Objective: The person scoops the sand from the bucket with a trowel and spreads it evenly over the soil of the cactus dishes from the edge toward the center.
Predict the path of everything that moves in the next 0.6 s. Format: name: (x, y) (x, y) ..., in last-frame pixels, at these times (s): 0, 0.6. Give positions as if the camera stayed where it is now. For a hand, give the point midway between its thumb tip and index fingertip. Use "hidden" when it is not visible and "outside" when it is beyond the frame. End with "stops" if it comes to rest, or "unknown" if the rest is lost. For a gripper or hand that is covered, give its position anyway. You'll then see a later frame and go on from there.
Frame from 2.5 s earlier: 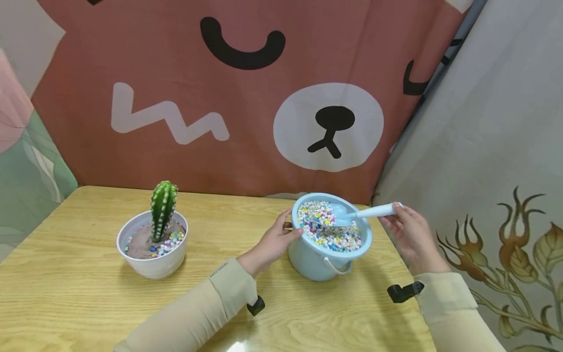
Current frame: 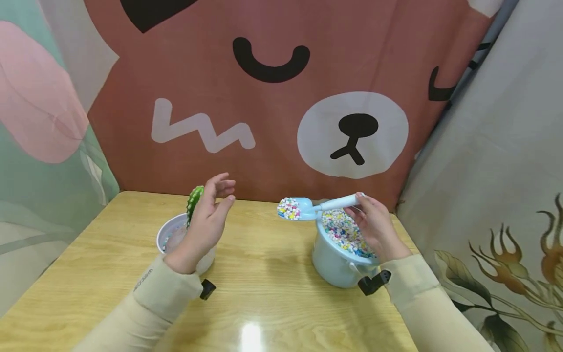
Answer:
light blue plastic trowel: (317, 208) (302, 208)
left hand: (232, 184) (183, 171)
right hand: (358, 193) (342, 193)

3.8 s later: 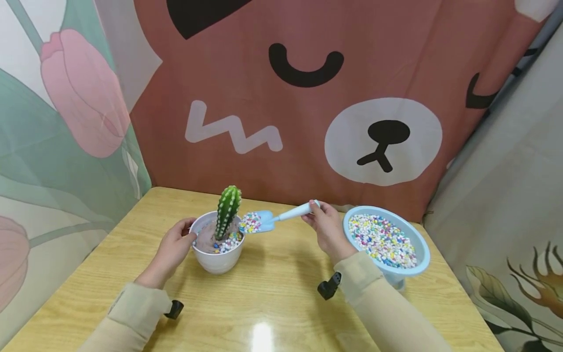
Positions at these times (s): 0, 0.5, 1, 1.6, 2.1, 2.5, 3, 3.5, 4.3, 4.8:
right hand: (311, 201) (308, 199) (307, 196) (305, 193) (304, 193) (303, 192) (302, 194) (302, 192) (297, 188) (298, 188)

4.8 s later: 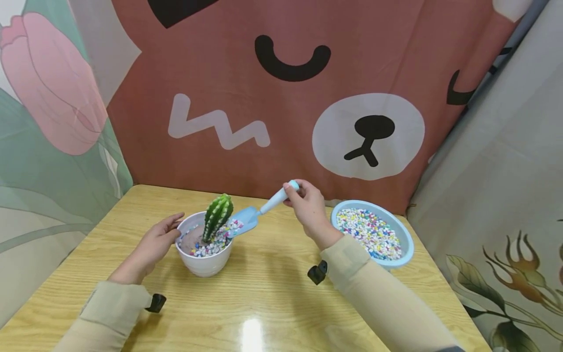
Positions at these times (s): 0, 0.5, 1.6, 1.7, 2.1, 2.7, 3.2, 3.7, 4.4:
light blue plastic trowel: (260, 212) (259, 211) (258, 210) (257, 211) (257, 210) (260, 208) (270, 205) (289, 206) (309, 211)
left hand: (184, 222) (185, 222) (187, 220) (187, 220) (187, 220) (188, 220) (181, 215) (178, 209) (179, 192)
right hand: (287, 184) (287, 184) (282, 182) (280, 182) (280, 181) (289, 182) (304, 183) (327, 187) (349, 192)

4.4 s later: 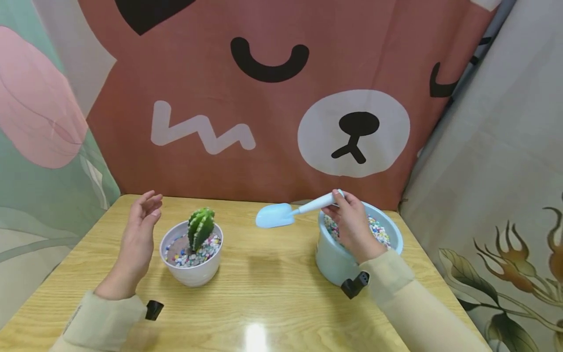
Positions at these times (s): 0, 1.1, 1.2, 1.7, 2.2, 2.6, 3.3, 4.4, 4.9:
light blue plastic trowel: (296, 212) (329, 210) (333, 210) (352, 210) (375, 217) (397, 225) (407, 226) (373, 230) (373, 232)
left hand: (158, 199) (223, 209) (239, 213) (281, 215) (308, 225) (315, 224) (327, 220) stops
right hand: (335, 191) (369, 193) (374, 194) (396, 197) (421, 207) (446, 213) (456, 211) (414, 218) (419, 222)

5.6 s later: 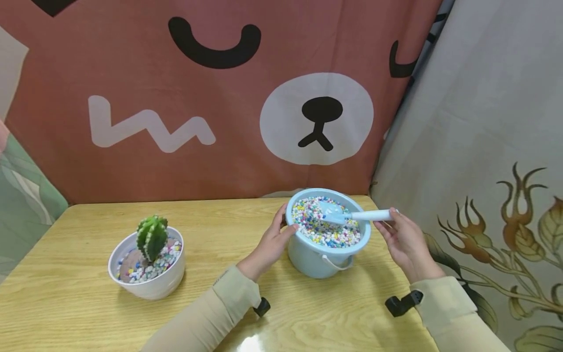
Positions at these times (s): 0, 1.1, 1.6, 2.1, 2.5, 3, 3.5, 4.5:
light blue plastic trowel: (347, 216) (335, 208) (313, 202) (292, 201) (277, 200) (264, 203) (255, 206) (230, 213)
left hand: (295, 212) (270, 218) (246, 219) (204, 209) (162, 205) (117, 210) (110, 227) (111, 242)
right hand: (393, 207) (380, 197) (358, 189) (336, 184) (321, 184) (309, 186) (299, 188) (274, 193)

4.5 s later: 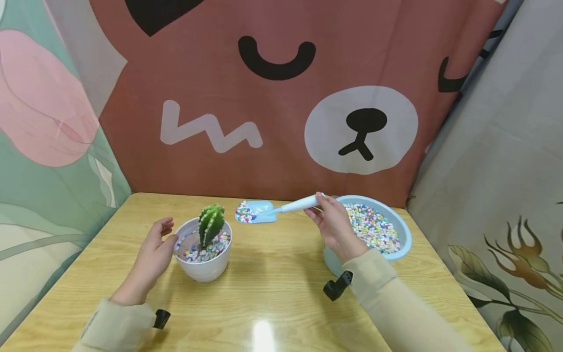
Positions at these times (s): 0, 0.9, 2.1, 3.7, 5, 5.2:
light blue plastic trowel: (275, 210) (263, 214) (259, 219) (257, 217) stops
left hand: (174, 225) (178, 233) (178, 234) (185, 231) (191, 230) (192, 230)
right hand: (318, 194) (301, 197) (295, 197) (287, 189) (284, 186) (282, 186)

